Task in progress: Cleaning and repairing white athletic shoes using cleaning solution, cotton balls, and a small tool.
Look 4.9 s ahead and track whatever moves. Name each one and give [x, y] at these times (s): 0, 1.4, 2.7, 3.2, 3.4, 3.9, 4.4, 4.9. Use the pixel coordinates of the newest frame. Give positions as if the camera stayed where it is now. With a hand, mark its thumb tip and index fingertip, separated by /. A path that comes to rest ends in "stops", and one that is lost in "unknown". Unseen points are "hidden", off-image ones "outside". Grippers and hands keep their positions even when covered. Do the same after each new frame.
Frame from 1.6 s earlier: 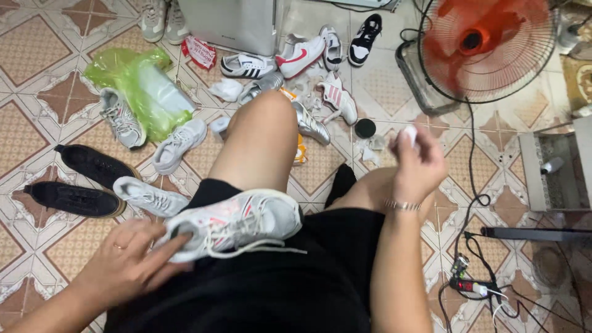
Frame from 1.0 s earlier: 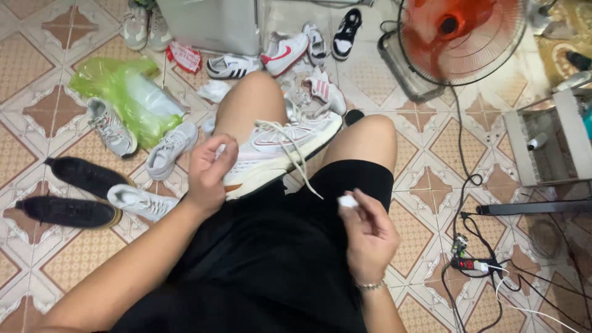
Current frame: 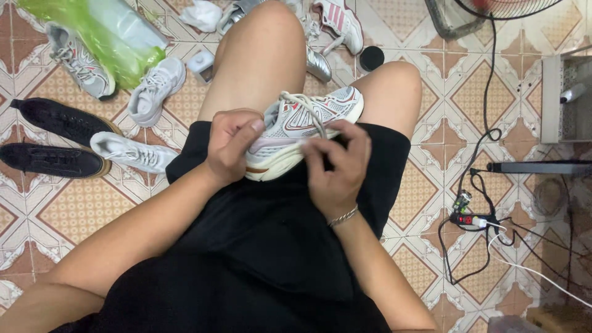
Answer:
white mesh sneaker with red accents: [298, 130] [300, 140] [243, 141] [245, 148] [242, 151] [242, 138] [242, 137] [239, 117]
left hand: [258, 123]/[248, 142] [272, 147]/[245, 150] [226, 129]/[255, 124] [252, 158]/[278, 158] [246, 158]/[260, 154] [248, 152]/[254, 145] [236, 149]/[246, 130] [242, 204]/[239, 177]
right hand: [304, 145]/[314, 140] [354, 141]/[358, 140] [286, 144]/[286, 139] [298, 150]/[302, 150] [297, 158]/[304, 163] [294, 166]/[292, 169] [301, 147]/[302, 137] [308, 183]/[316, 169]

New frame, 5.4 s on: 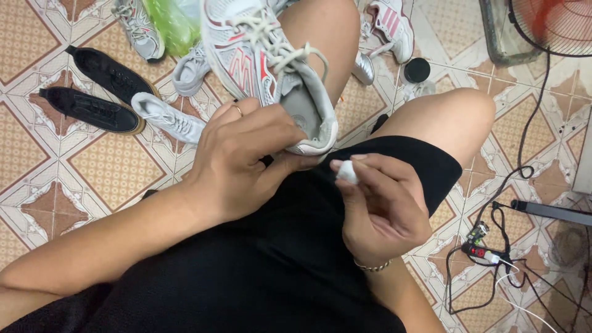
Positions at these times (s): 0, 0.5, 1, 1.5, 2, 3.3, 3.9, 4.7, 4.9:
white mesh sneaker with red accents: [268, 69] [259, 67] [264, 69] [258, 66] [283, 73] [273, 114] [266, 118] [274, 109] [269, 116]
small white cotton ball: [347, 172] [323, 157] [339, 158] [354, 156] [367, 155] hidden hidden [328, 134] hidden
left hand: [311, 164]/[299, 149] [316, 157]/[311, 150] [315, 166]/[312, 157] [309, 164]/[312, 156] [294, 173]/[294, 156] [265, 146]/[265, 158] [212, 134]/[207, 146] [271, 116]/[279, 110] [273, 125]/[272, 92]
right hand: [345, 174]/[359, 165] [328, 155]/[337, 149] [339, 156]/[347, 153] [323, 158]/[332, 156] [371, 152]/[371, 149] [297, 138]/[300, 135] [331, 178]/[321, 183] [304, 118]/[317, 107] [295, 120]/[298, 105]

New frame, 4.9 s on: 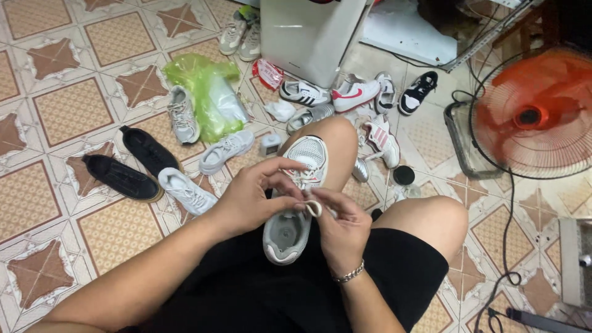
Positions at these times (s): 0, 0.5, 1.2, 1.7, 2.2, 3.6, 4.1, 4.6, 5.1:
white mesh sneaker with red accents: [296, 196] [294, 191] [294, 191] [298, 195] [291, 196] [245, 178] stops
white mesh sneaker with red accents: [183, 114] [183, 114] [183, 114] [183, 114] [183, 114] [174, 99] [176, 113] [261, 141] [396, 268]
left hand: [300, 204]/[301, 179] [298, 196]/[295, 191] [288, 202]/[289, 197] [295, 198]/[292, 197] [270, 187]/[269, 190] [188, 125]/[175, 103] [178, 119]/[170, 120] [257, 120]/[260, 106] [417, 248]/[409, 245]
right hand: [314, 201]/[316, 190] [305, 203]/[306, 187] [295, 212]/[302, 202] [308, 217]/[300, 207] [330, 229]/[334, 232] unknown

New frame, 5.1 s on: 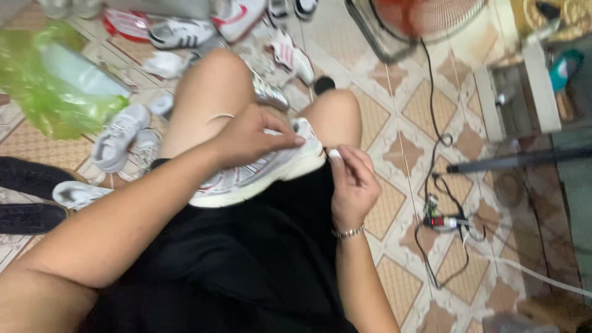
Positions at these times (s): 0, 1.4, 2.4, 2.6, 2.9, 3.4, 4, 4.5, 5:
white mesh sneaker with red accents: [259, 171] [276, 177] [275, 180] [276, 181] [274, 175] [278, 173] [275, 177] [269, 174] [266, 174]
small white cotton ball: [333, 154] hidden hidden hidden [347, 144] [356, 146] hidden hidden hidden
left hand: [297, 143]/[294, 144] [303, 151]/[303, 150] [303, 149]/[289, 159] [303, 148]/[286, 162] [298, 141]/[287, 157] [305, 146]/[298, 155] [306, 147]/[300, 154] [302, 140]/[295, 149] [303, 137]/[294, 148]
right hand: [335, 158]/[340, 149] [326, 149]/[326, 149] [315, 147]/[318, 145] [320, 144]/[322, 143] [346, 151]/[346, 140] [359, 155]/[360, 148] [314, 160]/[316, 157] [309, 160]/[312, 159] [303, 169]/[305, 169]

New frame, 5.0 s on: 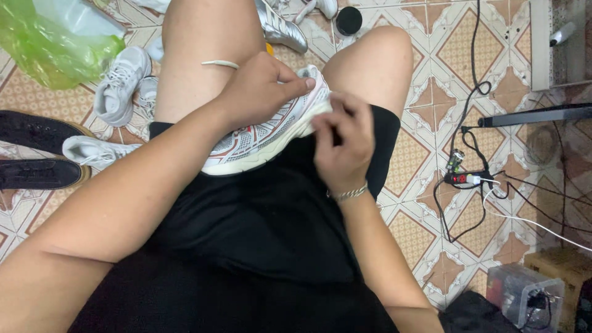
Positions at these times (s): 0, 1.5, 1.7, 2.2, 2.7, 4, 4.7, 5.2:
white mesh sneaker with red accents: [266, 130] [271, 119] [269, 117] [269, 124] [271, 124] [272, 130] [269, 127] [299, 127]
left hand: [312, 83]/[301, 97] [311, 75]/[292, 93] [310, 74]/[298, 91] [312, 73]/[302, 90] [313, 76]/[297, 94] [315, 81]/[300, 99] [243, 200]/[248, 128] [312, 198]/[292, 110]
right hand: [311, 122]/[314, 123] [295, 134]/[299, 134] [299, 130]/[301, 129] [286, 136]/[291, 133] [286, 136]/[291, 135] [274, 147]/[277, 144] [283, 141]/[287, 135] [296, 186]/[305, 182]

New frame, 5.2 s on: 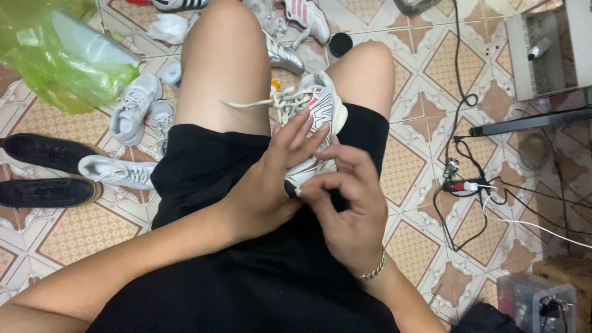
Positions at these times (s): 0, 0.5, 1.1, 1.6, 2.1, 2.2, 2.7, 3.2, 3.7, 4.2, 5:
white mesh sneaker with red accents: [310, 130] [323, 138] [380, 136] [347, 137] [302, 132] [299, 127] [299, 131] [302, 130] [303, 131] [318, 135] [343, 149]
small white cotton ball: [300, 191] [335, 189] [416, 181] [429, 157] hidden hidden hidden hidden hidden hidden [372, 156]
left hand: [322, 194]/[304, 114] [342, 205]/[334, 121] [407, 198]/[420, 97] [344, 168]/[412, 138] [317, 156]/[351, 121] [314, 155]/[349, 120] [316, 155]/[349, 122] [321, 152]/[350, 120] [325, 152]/[349, 123] [296, 168]/[297, 85] [333, 187]/[319, 130]
right hand: [309, 181]/[316, 177] [341, 181]/[345, 180] [423, 180]/[415, 184] [438, 154]/[430, 156] [380, 130]/[379, 133] [368, 134]/[370, 137] [367, 137]/[369, 138] [363, 139]/[366, 141] [349, 145]/[354, 145] [366, 143]/[371, 144] [374, 156]/[380, 158]

